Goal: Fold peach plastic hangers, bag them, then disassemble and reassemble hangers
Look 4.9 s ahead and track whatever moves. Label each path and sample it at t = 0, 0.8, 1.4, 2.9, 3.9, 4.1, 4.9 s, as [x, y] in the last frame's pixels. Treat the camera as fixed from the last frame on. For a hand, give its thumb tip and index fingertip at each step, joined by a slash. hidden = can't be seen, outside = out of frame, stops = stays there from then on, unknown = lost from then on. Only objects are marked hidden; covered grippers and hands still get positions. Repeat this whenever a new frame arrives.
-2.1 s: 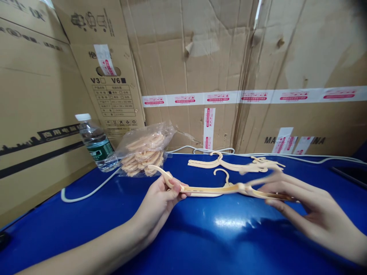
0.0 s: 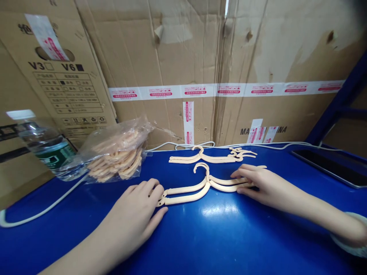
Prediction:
left hand: [162, 203]/[164, 200] [173, 211]/[180, 196] [183, 235]/[191, 198] [184, 232]/[190, 195] [187, 230]/[190, 203] [189, 232]/[190, 203] [189, 232]/[189, 195]
right hand: [238, 188]/[233, 181] [254, 164]/[248, 162] [264, 187]/[253, 177] [265, 189]/[256, 183] [246, 187]/[244, 185] [245, 185]/[244, 185] [247, 184]/[246, 181]

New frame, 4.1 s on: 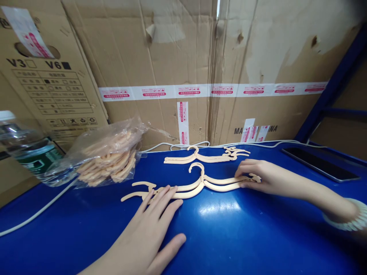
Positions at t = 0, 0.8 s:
left hand: [184, 233]/[185, 204] [184, 233]/[184, 196]

